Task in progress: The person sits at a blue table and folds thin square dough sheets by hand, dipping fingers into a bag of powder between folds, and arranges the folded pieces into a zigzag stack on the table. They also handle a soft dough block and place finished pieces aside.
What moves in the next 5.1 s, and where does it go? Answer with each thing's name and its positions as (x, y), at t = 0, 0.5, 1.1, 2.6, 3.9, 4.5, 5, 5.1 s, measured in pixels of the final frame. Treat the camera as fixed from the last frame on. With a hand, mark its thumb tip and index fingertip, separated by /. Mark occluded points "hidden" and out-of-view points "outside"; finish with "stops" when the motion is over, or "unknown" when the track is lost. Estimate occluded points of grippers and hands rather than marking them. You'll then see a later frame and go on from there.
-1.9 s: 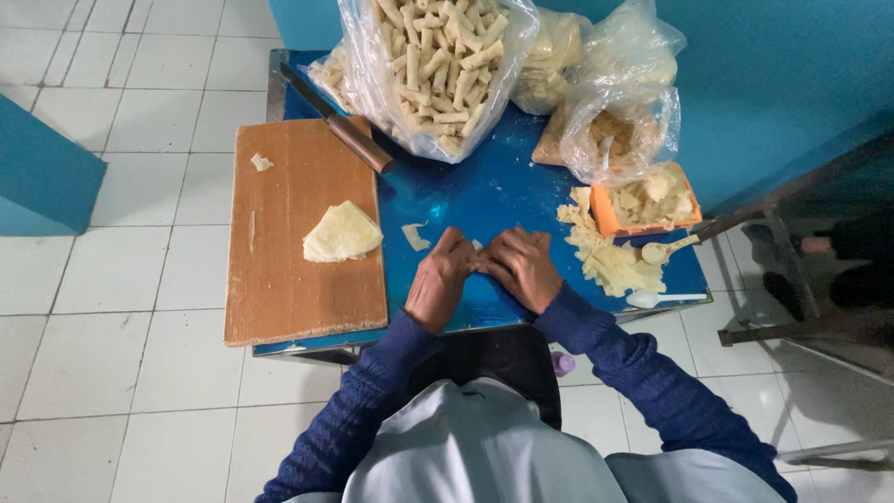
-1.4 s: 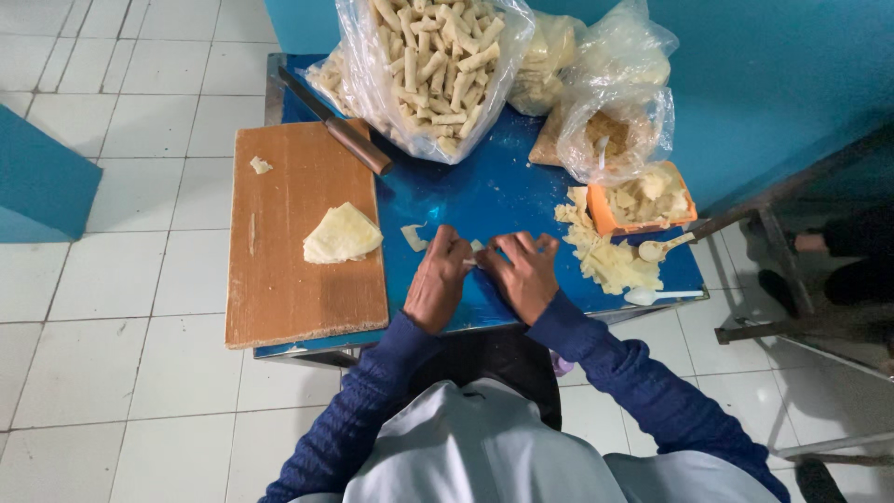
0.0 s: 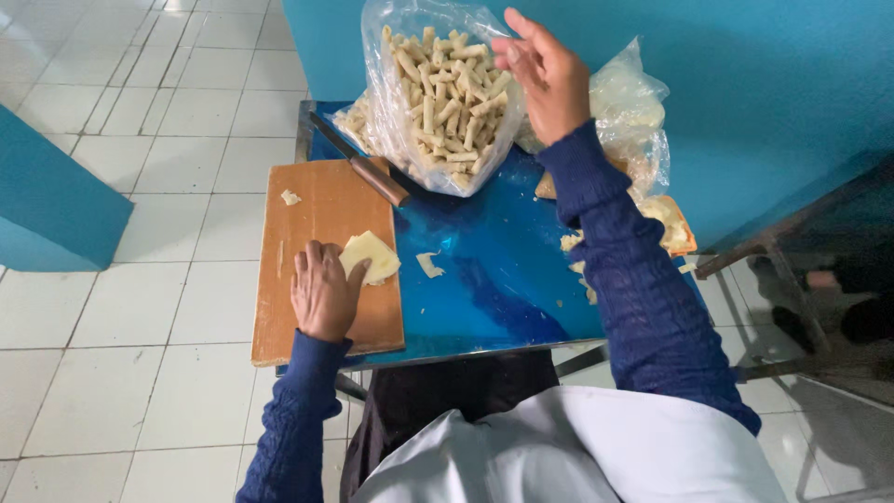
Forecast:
stack of dough sheets: (367, 258) (401, 266) (512, 258) (483, 282) (465, 301) (459, 301) (466, 307) (464, 309)
thin dough sheet: hidden hidden hidden hidden (503, 272) (497, 243) stops
left hand: (365, 262)/(339, 253) (403, 275)/(375, 253) (435, 289)/(429, 272) (471, 292)/(480, 272) (458, 298)/(460, 288) (451, 301)/(452, 289) (467, 306)/(461, 294) (466, 305)/(462, 296)
right hand: (506, 47)/(509, 13) (477, 252)/(463, 227) (516, 257)/(535, 239) (505, 281)/(502, 278) (531, 273)/(517, 270) (505, 263)/(495, 247) (490, 292)/(491, 289) (501, 277)/(495, 283)

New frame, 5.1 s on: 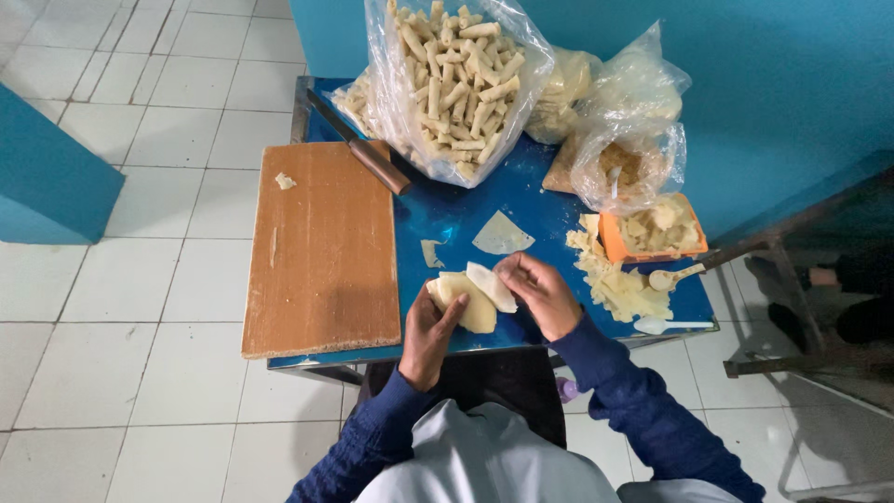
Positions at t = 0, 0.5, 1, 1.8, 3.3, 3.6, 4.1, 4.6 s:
thin dough sheet: (490, 286) (507, 213) (503, 236) (502, 236) (502, 236) (502, 236) hidden hidden
thin dough sheet: hidden hidden hidden hidden hidden (494, 278) (500, 241) (502, 237)
left hand: (466, 296)/(461, 286) (457, 298)/(454, 286) (452, 296)/(454, 286) (470, 292)/(466, 278) (459, 288)/(463, 281) (442, 286)/(448, 276) (424, 292)/(434, 279) (437, 283)/(447, 279)
right hand: (502, 269)/(496, 274) (520, 225)/(521, 221) (504, 268)/(500, 261) (485, 299)/(487, 293) (485, 295)/(490, 287) (513, 271)/(509, 274) (503, 259)/(502, 255) (499, 271)/(498, 255)

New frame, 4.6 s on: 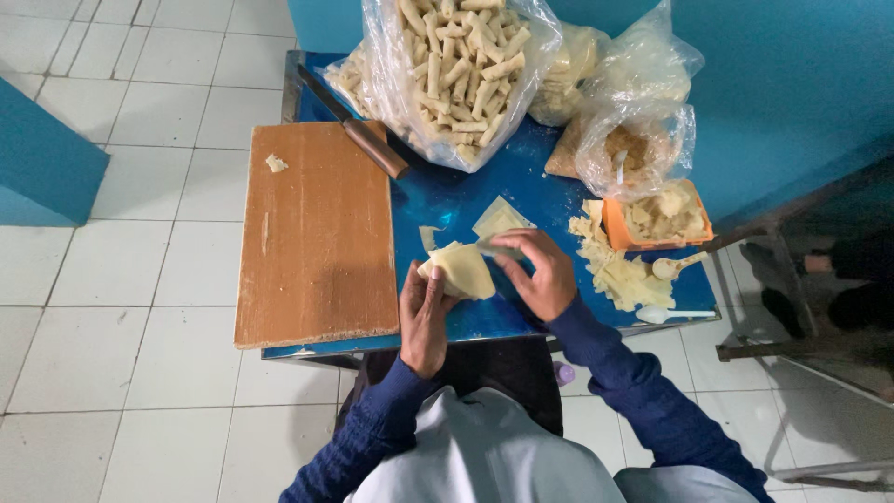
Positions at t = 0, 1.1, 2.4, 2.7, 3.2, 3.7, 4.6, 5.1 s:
stack of dough sheets: (458, 271) (455, 278) (452, 281) (448, 277) (466, 268) (469, 275) (467, 280) (475, 286)
thin dough sheet: hidden (537, 222) (496, 238) hidden hidden hidden hidden hidden
thin dough sheet: hidden hidden (533, 230) (495, 246) hidden hidden hidden hidden
left hand: (434, 270)/(445, 265) (455, 274)/(444, 262) (450, 277)/(442, 267) (440, 280)/(433, 257) (432, 275)/(456, 252) (475, 286)/(465, 253) (477, 287)/(468, 257) (492, 299)/(479, 271)
right hand: (498, 258)/(497, 241) (550, 216)/(543, 218) (539, 224)/(536, 222) (504, 265)/(500, 257) (473, 300)/(480, 271) (489, 283)/(488, 281) (493, 296)/(490, 276) (503, 299)/(493, 283)

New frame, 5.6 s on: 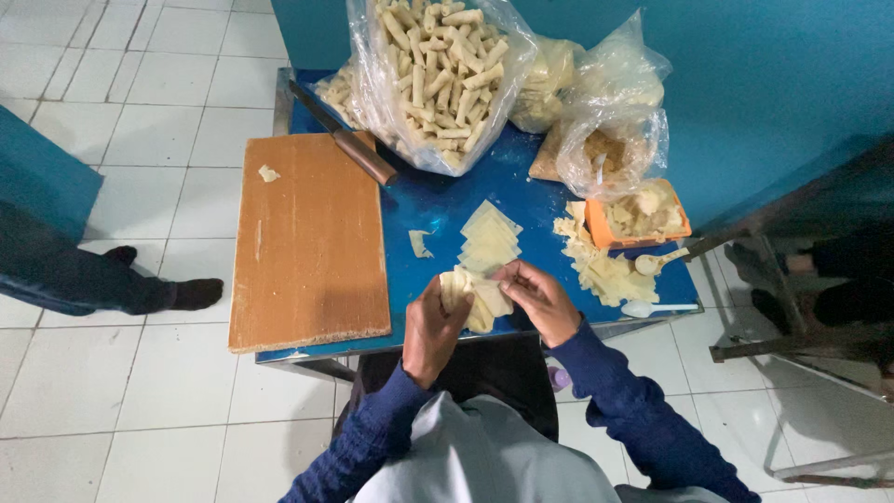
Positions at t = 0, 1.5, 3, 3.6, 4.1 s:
stack of dough sheets: (465, 299) (451, 292) (449, 290) (459, 298) (428, 289)
left hand: (470, 293)/(461, 283) (453, 285)/(444, 272) (446, 303)/(442, 278) (450, 307)/(450, 280) (421, 306)/(414, 275)
right hand: (499, 282)/(495, 280) (472, 304)/(478, 289) (492, 306)/(492, 291) (518, 269)/(514, 273) (500, 307)/(494, 299)

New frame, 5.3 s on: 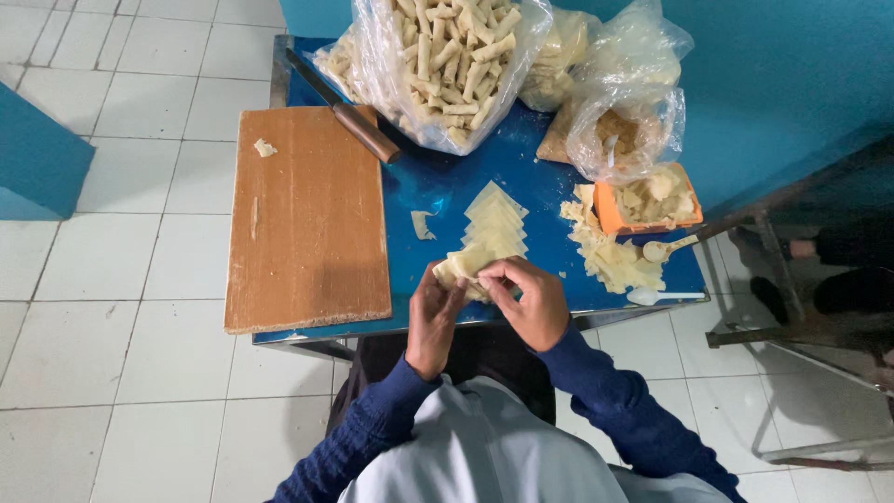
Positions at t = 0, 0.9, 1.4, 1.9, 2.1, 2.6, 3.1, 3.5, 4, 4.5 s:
stack of dough sheets: (465, 270) (441, 268) (422, 257) (441, 262) (464, 269) (478, 283) (354, 243) (341, 254) stops
thin dough sheet: hidden (520, 253) (492, 281) (490, 292) hidden hidden hidden hidden hidden hidden
thin dough sheet: hidden hidden hidden hidden hidden (488, 269) (494, 279) (524, 260) (511, 278) (519, 261)
left hand: (462, 277)/(462, 259) (433, 273)/(428, 261) (407, 276)/(400, 246) (434, 278)/(428, 253) (457, 278)/(453, 257) (486, 280)/(473, 265) (355, 240)/(329, 219) (467, 289)/(450, 274) (491, 294)/(480, 293) (432, 310)/(418, 288)
right hand: (486, 282)/(484, 275) (545, 258)/(542, 255) (499, 307)/(492, 296) (491, 318)/(489, 301) (495, 298)/(500, 279) (507, 276)/(502, 274) (527, 276)/(525, 271) (543, 257)/(538, 257) (537, 277)/(536, 284) (536, 275)/(534, 269)

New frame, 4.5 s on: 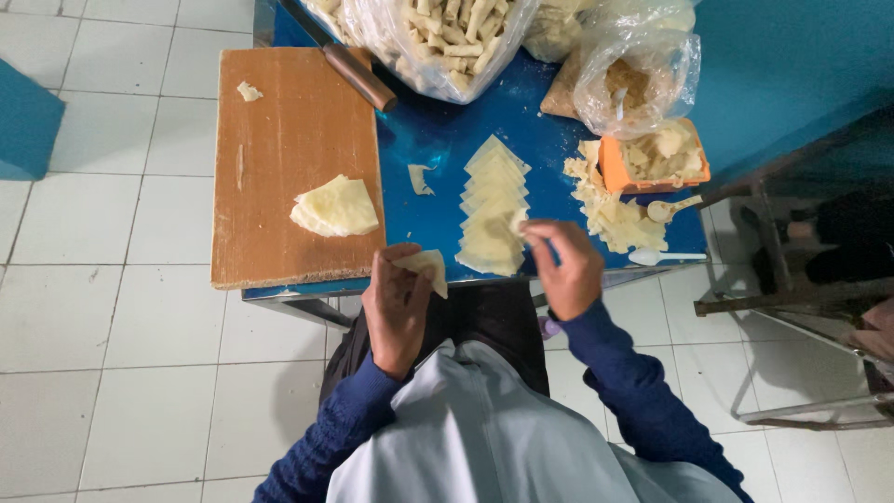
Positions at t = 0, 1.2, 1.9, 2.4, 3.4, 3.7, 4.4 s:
thin dough sheet: (425, 268) (478, 261) stops
cream plastic scoop spoon: (668, 210) (668, 210) (668, 210) (668, 210) (668, 210) (668, 210) (669, 145)
left hand: (428, 272)/(414, 249) (480, 292)/(481, 260) (469, 290)/(478, 262) stops
right hand: (534, 238)/(533, 232) (664, 193)/(657, 174) (710, 197)/(690, 176) (665, 198)/(679, 172) (671, 202)/(677, 156) (678, 196)/(673, 161) (663, 187)/(666, 168)

